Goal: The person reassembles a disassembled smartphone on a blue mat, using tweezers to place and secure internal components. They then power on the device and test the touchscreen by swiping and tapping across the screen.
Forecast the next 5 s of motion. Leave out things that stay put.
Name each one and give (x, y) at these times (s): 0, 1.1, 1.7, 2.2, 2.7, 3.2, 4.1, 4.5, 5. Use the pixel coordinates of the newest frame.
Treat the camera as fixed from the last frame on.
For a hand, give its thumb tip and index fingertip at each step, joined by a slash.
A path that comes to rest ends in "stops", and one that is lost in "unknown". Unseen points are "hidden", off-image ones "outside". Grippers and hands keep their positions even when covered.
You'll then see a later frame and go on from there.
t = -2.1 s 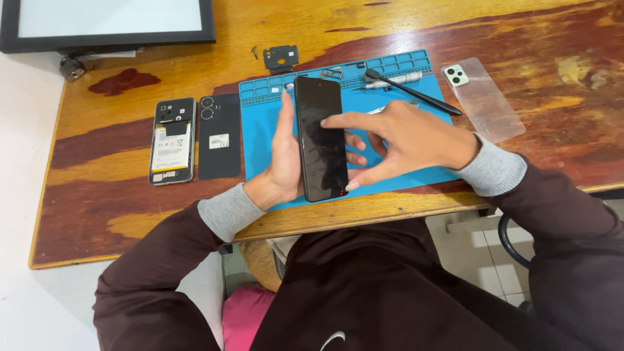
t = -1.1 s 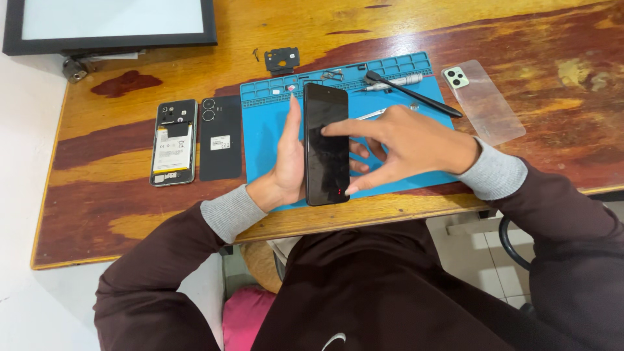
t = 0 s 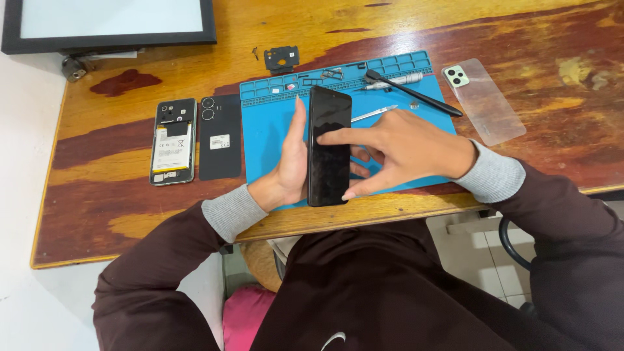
black smartphone with dark screen: (330, 146) (329, 148) (328, 147) (326, 144) (323, 141) stops
left hand: (291, 100)/(362, 130) (290, 98)/(361, 128) (288, 98)/(364, 131) (282, 94)/(362, 132) (274, 92)/(358, 116) (268, 93)/(353, 116) (264, 90)/(353, 117) (266, 92)/(352, 120) (268, 94)/(354, 121)
right hand: (352, 199)/(324, 142) (345, 190)/(322, 132) (349, 188)/(324, 128) (353, 189)/(326, 126) (354, 184)/(331, 124) (364, 191)/(335, 119) (366, 183)/(341, 107) (365, 180)/(348, 114) (361, 182)/(342, 111)

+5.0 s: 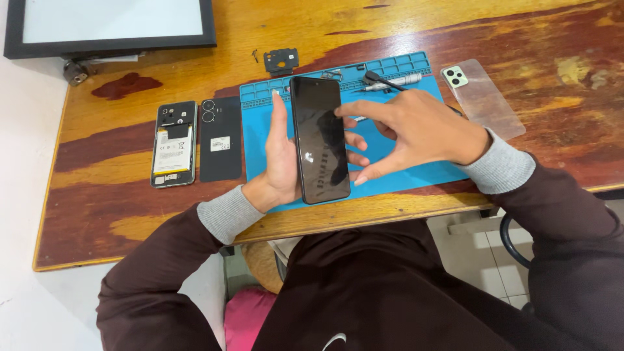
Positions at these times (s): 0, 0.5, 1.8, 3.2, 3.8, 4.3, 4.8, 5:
black smartphone with dark screen: (320, 140) (321, 140) (325, 144) (329, 149) (329, 149) (332, 152) stops
left hand: (268, 96)/(354, 122) (269, 96)/(354, 124) (275, 95)/(359, 128) (283, 101)/(363, 134) (281, 104)/(362, 135) (285, 105)/(365, 142) (286, 103)/(366, 140) (290, 104)/(365, 145)
right hand: (362, 183)/(342, 112) (364, 185)/(341, 113) (365, 191)/(339, 114) (364, 194)/(338, 123) (362, 199)/(330, 125) stops

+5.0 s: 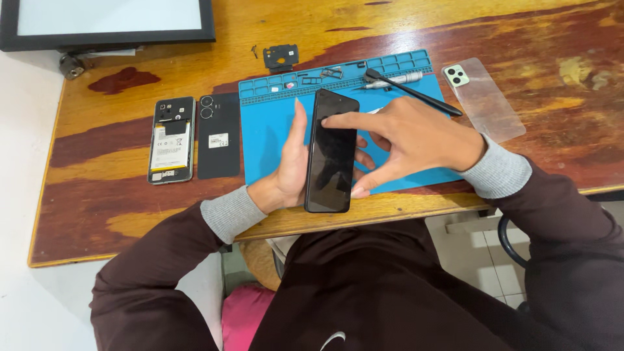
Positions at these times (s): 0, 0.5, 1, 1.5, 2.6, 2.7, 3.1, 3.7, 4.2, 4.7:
black smartphone with dark screen: (331, 151) (333, 154) (334, 154) (302, 124) (307, 127) (306, 126) (296, 119) (310, 128) (318, 132) (327, 143)
left hand: (290, 100)/(365, 143) (294, 105)/(365, 146) (294, 105)/(366, 146) (239, 86)/(329, 98) (252, 85)/(340, 106) (251, 86)/(338, 102) (240, 80)/(319, 91) (261, 85)/(340, 107) (272, 87)/(353, 110) (284, 98)/(358, 122)
right hand: (362, 198)/(328, 122) (360, 202)/(328, 127) (362, 200)/(323, 131) (366, 136)/(352, 76) (367, 139)/(348, 84) (366, 138)/(349, 84) (366, 140)/(349, 84) (365, 142)/(349, 77) (364, 152)/(348, 95) (346, 174)/(325, 108)

